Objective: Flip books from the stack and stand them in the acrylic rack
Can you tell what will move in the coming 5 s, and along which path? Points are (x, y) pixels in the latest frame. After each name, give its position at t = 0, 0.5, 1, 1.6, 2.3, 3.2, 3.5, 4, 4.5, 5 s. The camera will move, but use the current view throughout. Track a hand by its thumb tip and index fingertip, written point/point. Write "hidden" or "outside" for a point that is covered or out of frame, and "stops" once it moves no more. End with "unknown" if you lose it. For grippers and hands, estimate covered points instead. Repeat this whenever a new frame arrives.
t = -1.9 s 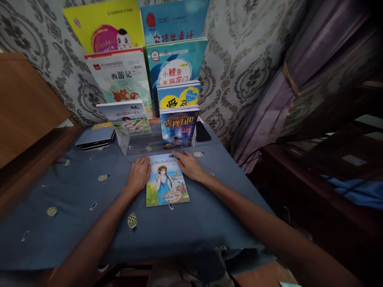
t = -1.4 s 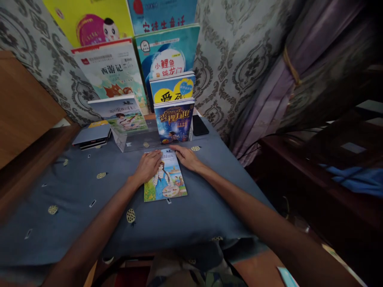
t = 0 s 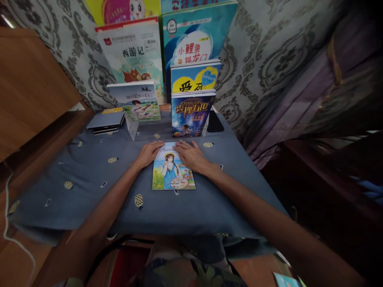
paperback with girl in straw hat on cover and blue back: (173, 167) (173, 167) (173, 167) (173, 167) (173, 167) (173, 166) (172, 167) (170, 162) (163, 145) (164, 160)
left hand: (158, 148)/(165, 144) (157, 148)/(164, 146) (159, 149)/(165, 146) (159, 150)/(165, 146) (166, 158)/(167, 147) (158, 151)/(159, 142) (157, 153)/(157, 143) (158, 148)/(158, 145) (144, 141)/(147, 134) (152, 173)/(164, 161)
right hand: (178, 153)/(170, 148) (151, 185)/(145, 179) (160, 195)/(158, 173) (172, 158)/(174, 147) (175, 151)/(176, 143) (177, 154)/(178, 146) (177, 155)/(178, 146) (180, 149)/(181, 140) (182, 142)/(176, 142) (178, 158)/(173, 157)

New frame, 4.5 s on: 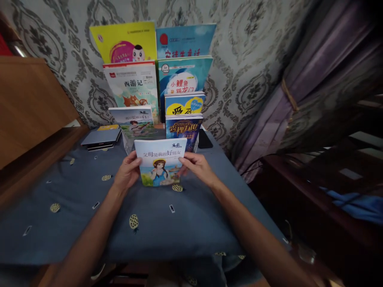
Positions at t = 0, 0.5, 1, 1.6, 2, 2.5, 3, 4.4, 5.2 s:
paperback with girl in straw hat on cover and blue back: (160, 163) (161, 176) (164, 177) (165, 183) (165, 183) (165, 183) (165, 183) (165, 183) (169, 195)
left hand: (142, 159)/(144, 151) (149, 190)/(160, 178) (146, 175)/(156, 164) (149, 172)/(156, 166) (150, 171)/(154, 166) (165, 180)/(164, 166) (183, 215)/(191, 196) (163, 263)/(167, 221) (143, 225)/(151, 196)
right hand: (177, 160)/(171, 159) (173, 175)/(169, 174) (180, 177)/(171, 176) (160, 174)/(147, 163) (170, 164)/(162, 158) (171, 165)/(164, 158) (172, 164)/(164, 159) (193, 265)/(177, 232) (185, 232)/(179, 200)

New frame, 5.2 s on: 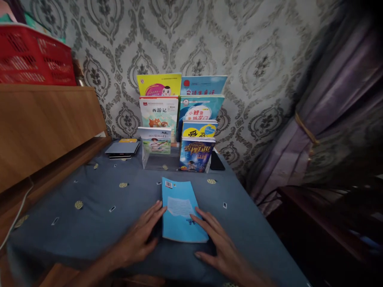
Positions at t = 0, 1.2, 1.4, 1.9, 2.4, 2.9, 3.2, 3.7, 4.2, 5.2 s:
paperback with girl in straw hat on cover and blue back: (181, 209) (175, 167) (170, 167) (152, 126) (157, 136) (160, 138) stops
left hand: (154, 235)/(165, 206) (165, 163)/(166, 164) (161, 165)/(162, 168) (140, 121)/(141, 124) (146, 128)/(143, 129) (146, 134)/(147, 135) (146, 135)/(147, 136) (146, 134)/(147, 135) (146, 134)/(147, 134) (152, 130)/(159, 118)
right hand: (194, 251)/(189, 217) (181, 176)/(181, 175) (178, 178)/(178, 177) (166, 134)/(164, 132) (167, 141)/(168, 134) (167, 147)/(168, 142) (166, 149)/(169, 143) (166, 148)/(168, 143) (166, 146)/(171, 139) (168, 144)/(170, 136)

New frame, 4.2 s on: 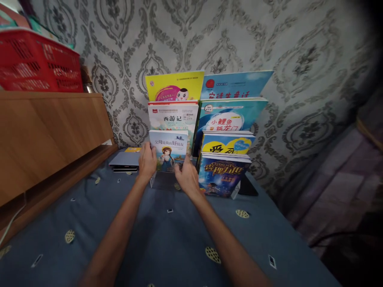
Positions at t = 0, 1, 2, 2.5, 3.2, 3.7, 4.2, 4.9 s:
left hand: (153, 148)/(155, 146) (161, 143)/(170, 128) (151, 137)/(154, 135) (150, 138)/(155, 126) (150, 137)/(156, 133) (150, 139)/(154, 134) (132, 169)/(130, 162) (134, 169)/(134, 168)
right hand: (178, 164)/(185, 153) (181, 161)/(184, 151) (176, 144)/(169, 131) (172, 147)/(170, 131) (182, 152)/(173, 135) (190, 203)/(180, 190) (183, 233)/(175, 219) (185, 232)/(176, 220)

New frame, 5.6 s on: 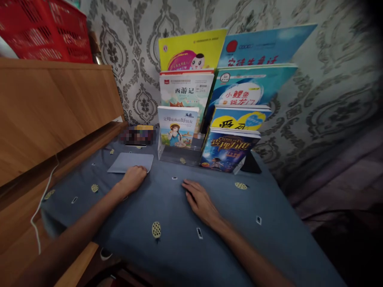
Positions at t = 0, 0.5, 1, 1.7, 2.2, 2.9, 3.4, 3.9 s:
plain gray-blue notebook: (131, 163) (182, 201) (193, 206) (190, 207) (190, 207) (190, 208) (201, 200) (202, 202)
left hand: (141, 173)/(143, 175) (209, 226)/(208, 218) (188, 222)/(194, 203) (177, 186)/(180, 183) (176, 187)/(179, 185) (213, 248)/(216, 222) (184, 215)/(195, 212) (188, 189)/(191, 180)
right hand: (187, 192)/(179, 184) (206, 180)/(200, 171) (189, 193)/(182, 184) (187, 204)/(181, 191) (210, 199)/(205, 189) (213, 198)/(206, 190) (223, 223)/(219, 215) (191, 189)/(185, 177)

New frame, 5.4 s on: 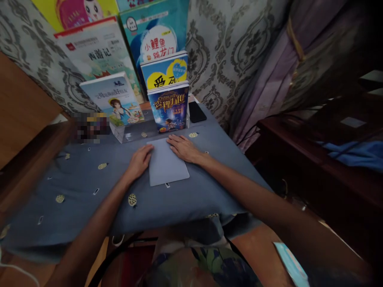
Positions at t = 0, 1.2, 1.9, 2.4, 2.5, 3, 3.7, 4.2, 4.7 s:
plain gray-blue notebook: (167, 161) (167, 161) (167, 161) (167, 161) (167, 161) (164, 160) (152, 134) (161, 152) (168, 159)
left hand: (151, 154)/(157, 149) (147, 148)/(151, 142) (152, 170)/(152, 156) (156, 190)/(154, 168) (157, 189)/(155, 170) (149, 182)/(154, 177) (134, 133)/(136, 139) (145, 143)/(147, 145) (150, 153)/(151, 148)
right hand: (171, 147)/(166, 142) (178, 142)/(170, 140) (191, 170)/(178, 169) (191, 174)/(178, 171) (190, 175)/(178, 171) (189, 181)/(177, 170) (164, 134)/(169, 139) (168, 143)/(175, 147) (176, 148)/(178, 150)

